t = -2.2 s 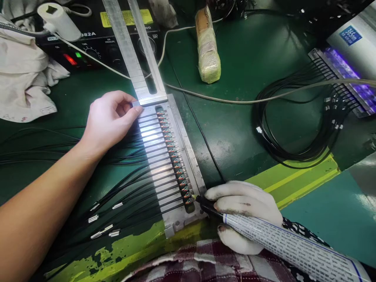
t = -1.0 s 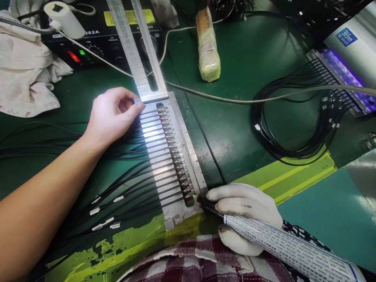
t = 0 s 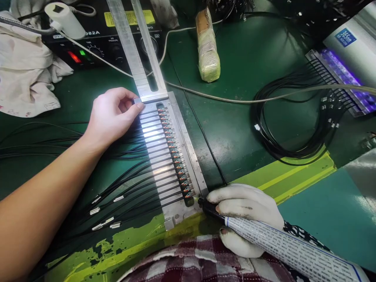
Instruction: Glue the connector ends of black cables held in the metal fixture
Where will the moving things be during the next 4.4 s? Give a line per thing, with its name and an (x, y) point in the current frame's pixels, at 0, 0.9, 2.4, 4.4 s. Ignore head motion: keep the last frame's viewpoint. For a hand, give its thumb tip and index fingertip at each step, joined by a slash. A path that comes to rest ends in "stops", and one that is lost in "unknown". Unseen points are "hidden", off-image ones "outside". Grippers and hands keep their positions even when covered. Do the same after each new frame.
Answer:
glue syringe with printed label: (282, 245) (281, 244) (293, 257) (311, 68)
tape-wrapped wooden block: (207, 46) (207, 46) (207, 46) (178, 163)
metal fixture with slotted lid: (170, 158) (171, 158) (171, 160) (132, 141)
left hand: (143, 107)/(140, 106) (143, 107)/(140, 105) (141, 106)/(138, 105) (216, 178)/(223, 126)

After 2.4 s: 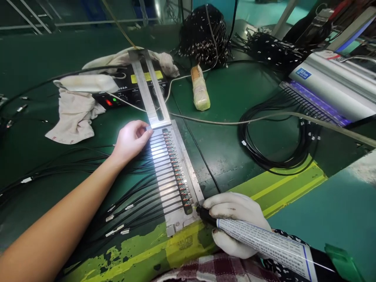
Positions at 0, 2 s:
glue syringe with printed label: (267, 243) (242, 112)
tape-wrapped wooden block: (200, 89) (178, 171)
metal fixture with slotted lid: (175, 174) (151, 153)
left hand: (152, 131)/(149, 131) (208, 183)/(207, 143)
right hand: (218, 228)/(210, 218) (222, 123)/(192, 117)

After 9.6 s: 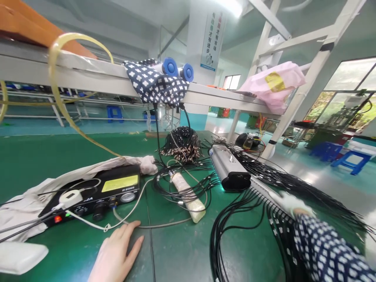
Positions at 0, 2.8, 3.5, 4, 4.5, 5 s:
metal fixture with slotted lid: (271, 197) hidden outside hidden hidden hidden
bundle of black cables: (258, 235) hidden hidden outside hidden hidden
left hand: (138, 234)/(138, 224) outside (100, 272)/(99, 275) unknown

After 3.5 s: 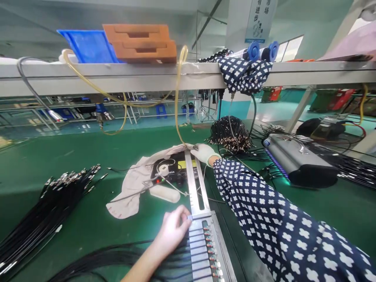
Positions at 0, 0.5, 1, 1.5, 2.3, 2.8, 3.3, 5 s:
metal fixture with slotted lid: (207, 249) outside stops
bundle of black cables: (120, 262) outside outside outside outside outside outside hidden
left hand: (191, 217)/(190, 219) outside/(126, 268) outside (137, 272)/outside outside outside outside unknown
right hand: (189, 149)/(191, 147) (222, 213)/(218, 211) (215, 223)/(210, 213) (217, 222)/(208, 208) (216, 221)/(209, 209) stops

